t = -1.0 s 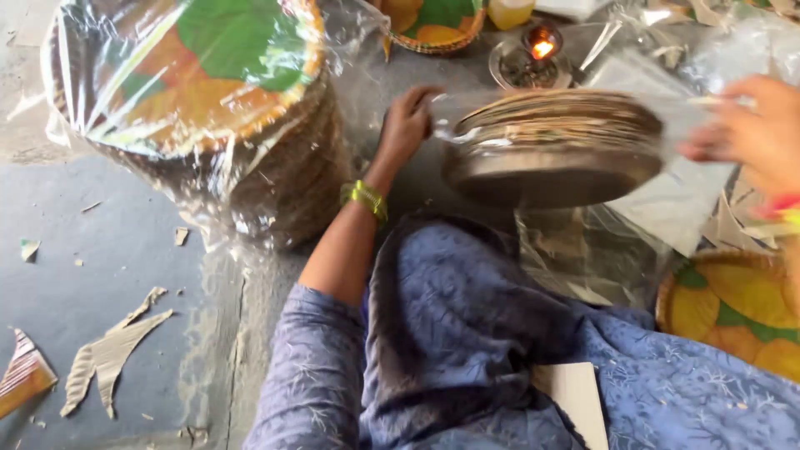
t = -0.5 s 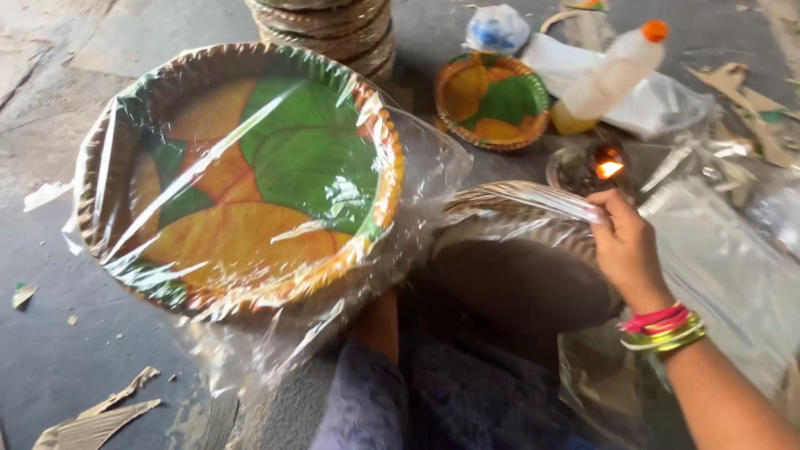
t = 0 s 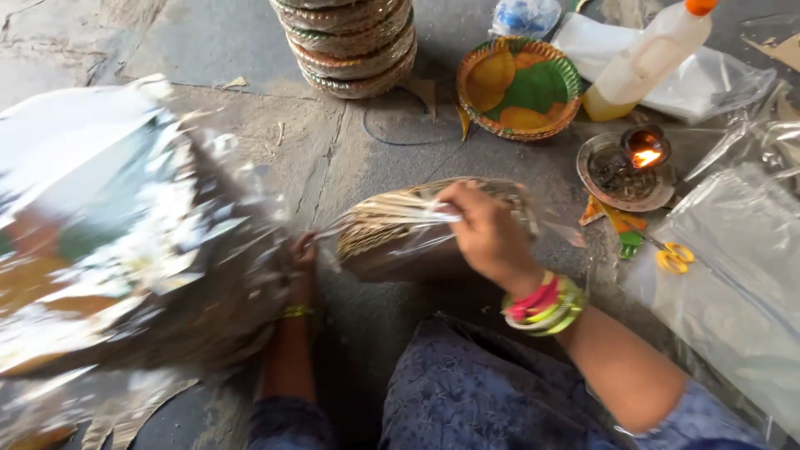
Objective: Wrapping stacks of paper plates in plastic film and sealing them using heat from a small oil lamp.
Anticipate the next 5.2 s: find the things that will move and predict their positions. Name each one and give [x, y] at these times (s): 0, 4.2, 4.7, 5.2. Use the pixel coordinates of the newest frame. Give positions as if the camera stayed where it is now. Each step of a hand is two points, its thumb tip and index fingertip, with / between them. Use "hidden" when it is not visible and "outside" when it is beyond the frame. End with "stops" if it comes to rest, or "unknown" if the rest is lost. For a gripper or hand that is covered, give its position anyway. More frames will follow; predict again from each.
film-wrapped bundle of leaf-print paper plates: [431, 231] [473, 225] stops
left hand: [316, 240]/[314, 229] outside unknown

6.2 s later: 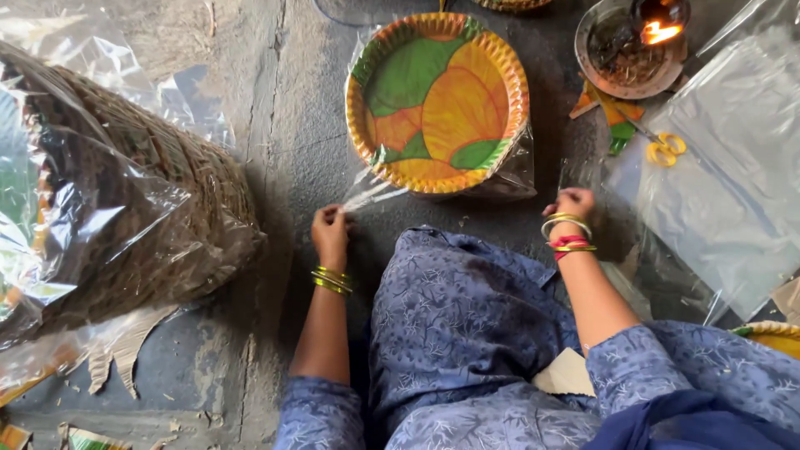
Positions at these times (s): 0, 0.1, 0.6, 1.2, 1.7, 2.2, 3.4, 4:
film-wrapped bundle of leaf-print paper plates: [438, 105] [436, 108] [453, 112] [457, 91] [499, 15] [505, 198] [544, 180] [580, 141]
left hand: [343, 208]/[343, 206] [331, 197]/[324, 189] [394, 178]/[392, 182] [365, 135]/[362, 142] [342, 81]/[353, 87] [329, 49]/[347, 52] [469, 117]/[467, 123] [522, 60]/[517, 79]
right hand: [548, 192]/[552, 187] [552, 180]/[565, 172] [506, 178]/[503, 178] [547, 141]/[552, 129] [604, 98]/[591, 93] [640, 21]/[635, 19] [654, 117]/[660, 111] [676, 73]/[696, 72]

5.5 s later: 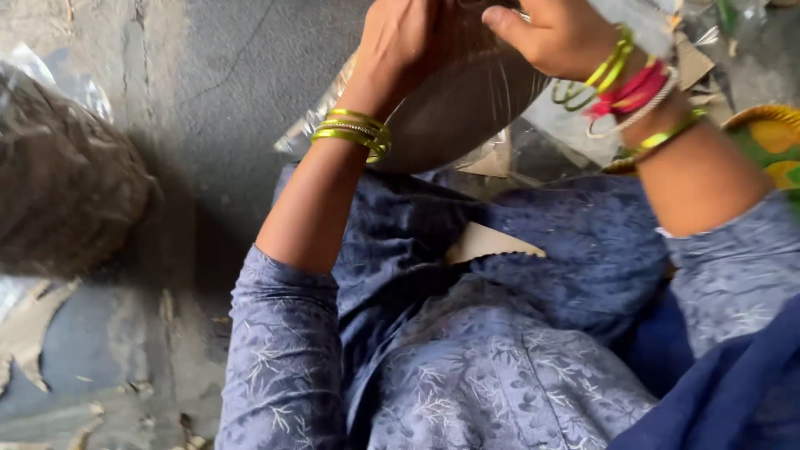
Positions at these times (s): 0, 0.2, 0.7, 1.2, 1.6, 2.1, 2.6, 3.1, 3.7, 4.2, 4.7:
film-wrapped bundle of leaf-print paper plates: [456, 94] [483, 143] [473, 157] [464, 100] [454, 78] [445, 90] [429, 106] [341, 57] [350, 67] [385, 48] [399, 14]
left hand: [451, 10]/[441, 7] [473, 41]/[473, 20] [452, 64]/[460, 49] [392, 120]/[397, 124] [399, 81]/[391, 84] [364, 74]/[361, 84] [321, 60]/[337, 73] [378, 121]/[377, 104] [336, 138]/[296, 119] [269, 61]/[267, 52] [279, 32]/[288, 52]
right hand: [492, 27]/[494, 6] [485, 49]/[475, 19] [483, 90]/[469, 66] [502, 2]/[498, 1] outside [488, 11]/[491, 13] [471, 7]/[452, 38] [435, 100]/[438, 94] [421, 106]/[419, 81] [498, 19]/[494, 5] outside

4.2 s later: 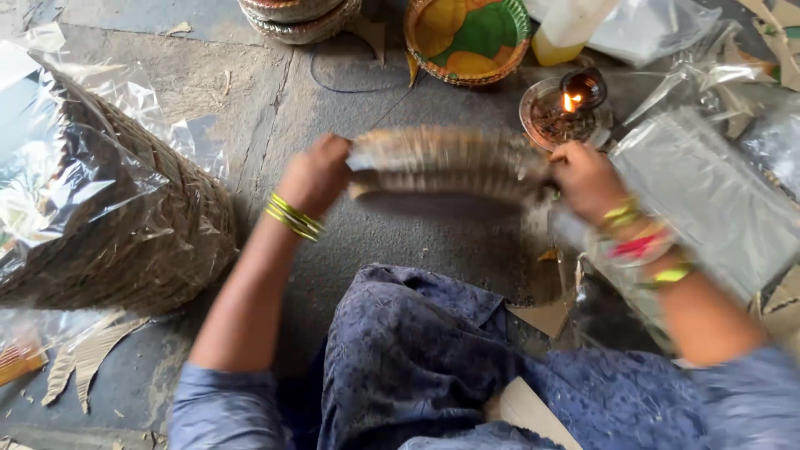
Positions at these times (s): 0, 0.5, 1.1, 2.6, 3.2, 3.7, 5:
film-wrapped bundle of leaf-print paper plates: [450, 169] [472, 143] [470, 194] [500, 168] [491, 220] [484, 241] [524, 198]
left hand: [344, 158]/[344, 150] [361, 135]/[364, 150] [394, 138]/[392, 153] [432, 116]/[435, 133] [420, 146]/[419, 170] [438, 190]/[446, 178] [461, 179]/[451, 175]
right hand: [567, 167]/[565, 154] [585, 144]/[573, 148] [564, 163]/[564, 163] [558, 107]/[567, 112] [529, 141]/[538, 140] [453, 186]/[450, 175] [571, 129]/[576, 135]

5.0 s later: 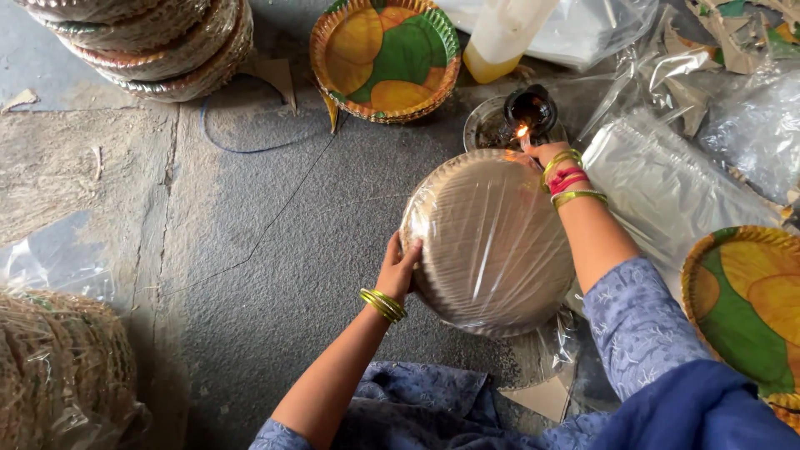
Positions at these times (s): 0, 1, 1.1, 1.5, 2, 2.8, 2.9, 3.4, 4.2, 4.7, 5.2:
film-wrapped bundle of leaf-print paper plates: [490, 243] [67, 169] [59, 182] outside stops
film-wrapped bundle of leaf-print paper plates: hidden outside outside outside outside [337, 189] [334, 188] [332, 189] [380, 236] [341, 187] [350, 199]
left hand: [417, 242]/[405, 229] [148, 178]/[133, 174] [160, 199]/[134, 186] [56, 281]/outside outside [349, 300]/[321, 264] [317, 305]/[265, 266] [243, 299]/[242, 297] [181, 220]/[209, 201] [287, 305]/[289, 303] [241, 257]/[247, 266]
right hand: [524, 145]/[529, 150] [547, 218]/[539, 231] unknown

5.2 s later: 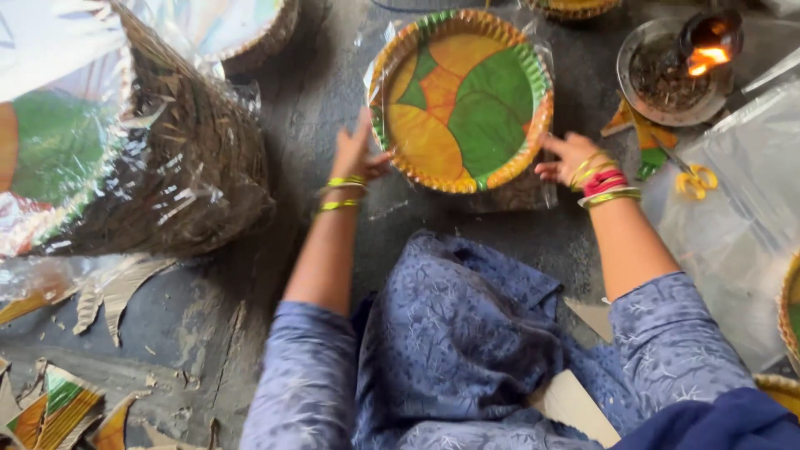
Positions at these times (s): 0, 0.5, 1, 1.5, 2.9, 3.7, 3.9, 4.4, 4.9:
film-wrapped bundle of leaf-print paper plates: [461, 103] [460, 115] [457, 115] [499, 128] [554, 169] [576, 166] [584, 155] [584, 151] [545, 208]
left hand: [365, 115]/[360, 131] [406, 177]/[394, 177] [395, 190]/[391, 183] [376, 125]/[373, 125] [453, 109]/[447, 114] [531, 67]/[523, 81] [543, 51]/[535, 65] [541, 47]/[533, 62] [480, 104]/[487, 98]
right hand: [545, 133]/[555, 134] [519, 170]/[509, 182] [520, 204]/[518, 190] [654, 125]/[662, 101] [717, 147]/[710, 138] [692, 101]/[702, 96] [699, 85]/[710, 86] [687, 80]/[694, 84] [667, 162]/[698, 155]

